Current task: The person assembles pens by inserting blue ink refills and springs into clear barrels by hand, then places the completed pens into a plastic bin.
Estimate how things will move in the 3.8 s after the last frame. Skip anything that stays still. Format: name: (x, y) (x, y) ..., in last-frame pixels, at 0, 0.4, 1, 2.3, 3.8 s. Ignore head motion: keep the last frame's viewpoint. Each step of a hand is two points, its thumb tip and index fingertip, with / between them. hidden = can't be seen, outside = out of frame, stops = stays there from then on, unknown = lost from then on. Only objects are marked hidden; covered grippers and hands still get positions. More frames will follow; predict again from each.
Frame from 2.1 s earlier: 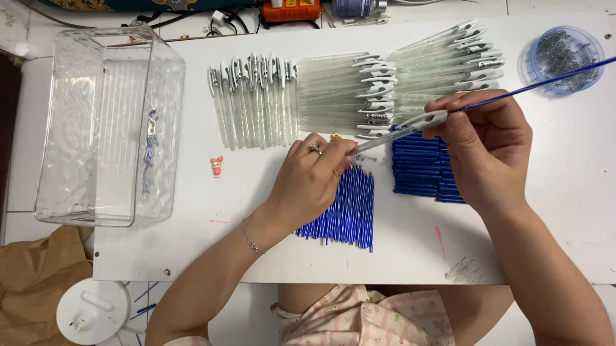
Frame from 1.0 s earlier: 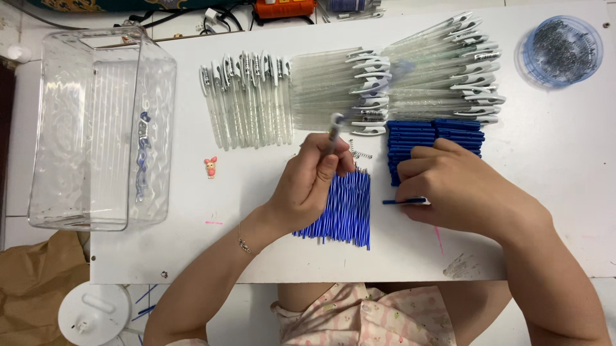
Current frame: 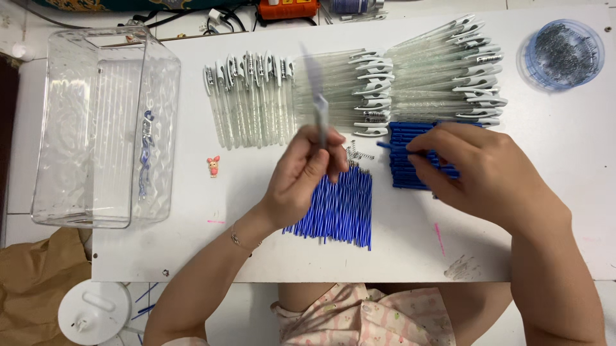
clear pen barrel with white clip: (321, 127) (352, 149) (355, 161) (344, 173) (167, 141)
blue ink refill: (314, 82) (344, 152) (353, 162) hidden hidden
short dark blue pen plunger: (397, 147) (402, 149) (410, 153) hidden hidden
left hand: (325, 152)/(340, 146) (338, 159)/(351, 152) (335, 161)/(353, 157) (337, 175)/(348, 180) (277, 176)/(267, 181)
right hand: (419, 157)/(414, 150) (478, 130)/(459, 142) (459, 135)/(427, 154) (387, 174)/(374, 162) (378, 143)/(382, 145)

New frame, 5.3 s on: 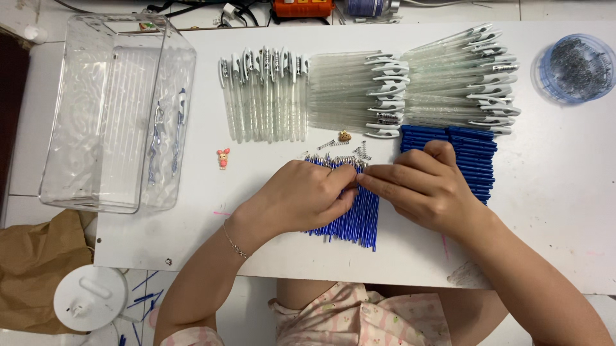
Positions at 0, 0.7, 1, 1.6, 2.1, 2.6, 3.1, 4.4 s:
clear pen barrel with white clip: hidden (349, 129) (266, 94) (359, 131) (377, 147) (378, 149) (362, 130) (380, 150)
blue ink refill: (354, 179) (381, 164) (383, 159) (519, 111) (512, 108) (496, 108) (445, 71) (373, 150)
short dark blue pen plunger: hidden hidden hidden hidden hidden hidden (421, 194) (434, 143)
left hand: (350, 189)/(347, 184) (276, 109)/(260, 117) (269, 114)/(261, 120) (336, 150)/(332, 150) (344, 162)/(345, 147) (344, 164)/(343, 156) (330, 151)/(333, 143) (337, 150)/(346, 150)
right hand: (376, 176)/(363, 181) (387, 161)/(383, 160) (385, 162)/(383, 161) (458, 129)/(461, 121) (456, 127)/(461, 116) (441, 129)/(438, 122) (409, 196)/(417, 198) (450, 138)/(439, 136)

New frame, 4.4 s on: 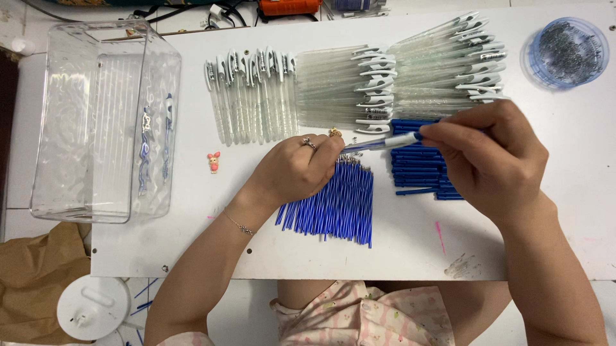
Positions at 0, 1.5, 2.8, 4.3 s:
clear pen barrel with white clip: (371, 145) (88, 54) (108, 135) (108, 135)
short dark blue pen plunger: (424, 136) hidden (96, 99) (96, 99)
left hand: (328, 148)/(337, 147) (104, 97)/(105, 93) (289, 182)/(272, 196) (292, 174)/(284, 181)
right hand: (439, 130)/(428, 129) (400, 169)/(399, 141) (361, 152)/(368, 152) (369, 143)/(378, 143)

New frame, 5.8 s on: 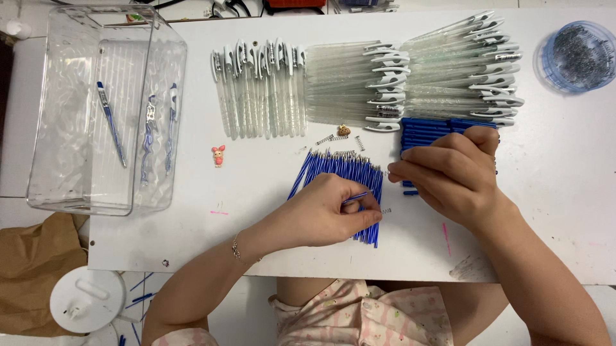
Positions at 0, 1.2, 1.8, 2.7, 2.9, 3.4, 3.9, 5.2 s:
clear pen barrel with white clip: (220, 94) (220, 94) (220, 94) (219, 87) (218, 71) (364, 127) (368, 138) (334, 126)
blue ink refill: (351, 198) (352, 204) (436, 135) (414, 148) (474, 125) (510, 104) (481, 120) (386, 73)
short dark blue pen plunger: hidden hidden (424, 194) (424, 194) (424, 194) (424, 194) (424, 194) (412, 184)
left hand: (375, 213)/(377, 218) (361, 216)/(346, 224) (272, 116)/(277, 132) (225, 102)/(215, 92) (211, 104)/(218, 92) (321, 155)/(334, 153) (325, 153)/(337, 159) (323, 138)/(309, 149)
right hand: (391, 167)/(395, 167) (371, 200)/(365, 203) (457, 125)/(456, 126) (419, 143)/(423, 140) (437, 133)/(432, 130) (455, 119)/(458, 114) (434, 132)/(436, 126) (404, 192)/(407, 184)

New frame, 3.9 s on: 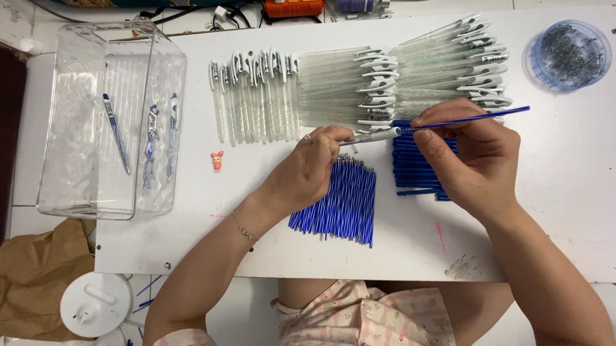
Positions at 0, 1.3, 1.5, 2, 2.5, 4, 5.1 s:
clear pen barrel with white clip: (358, 139) (323, 129) (321, 131) (341, 140) (353, 147) (158, 140) (158, 140)
blue ink refill: (464, 119) (370, 77) (327, 112) (336, 139) (350, 146) hidden hidden
short dark blue pen plunger: (416, 192) (403, 184) (401, 154) (398, 141) (396, 150) hidden hidden
left hand: (319, 155)/(330, 161) (314, 140)/(300, 151) (320, 141)/(304, 148) (318, 140)/(314, 155) (343, 139)/(319, 161) (289, 157)/(281, 157) (295, 174)/(285, 154)
right hand: (420, 132)/(421, 126) (396, 191)/(399, 183) (406, 158)/(402, 149) (438, 138)/(422, 133) (419, 141)/(406, 149) (374, 151)/(353, 149) (367, 156)/(362, 147)

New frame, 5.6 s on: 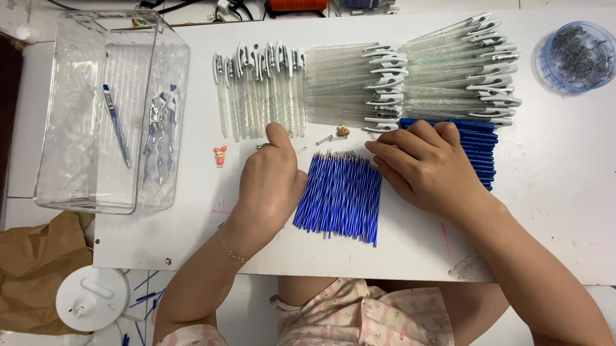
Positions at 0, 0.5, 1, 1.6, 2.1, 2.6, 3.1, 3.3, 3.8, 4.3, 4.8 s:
clear pen barrel with white clip: (221, 95) (221, 95) (221, 95) (221, 95) (221, 95) (221, 95) (197, 88) (224, 56) (341, 124) (351, 131) (355, 125)
blue ink refill: hidden (307, 160) (352, 167) (376, 158) (373, 164) (389, 146) (392, 142) (401, 132) (410, 124) (386, 132) hidden
small metal spring: hidden hidden hidden (347, 154) (358, 150) (369, 145) (371, 142) (377, 136) hidden hidden hidden
left hand: (276, 172)/(277, 147) (305, 162)/(292, 147) (348, 161)/(325, 157) (346, 165)/(333, 173) (345, 169)/(331, 173) (223, 101)/(216, 85) (197, 120)/(195, 99) (228, 76)/(223, 68) (323, 117)/(327, 118) (336, 130)/(346, 129) (322, 123)/(336, 124)
right hand: (373, 155)/(370, 146) (372, 162)/(366, 150) (362, 189)/(354, 173) (393, 151)/(388, 155) (388, 158)/(383, 165) (398, 147)/(393, 146) (402, 141)/(397, 142) (416, 125)/(411, 128) (448, 111)/(427, 117) (423, 159)/(441, 136) (429, 186)/(431, 194)

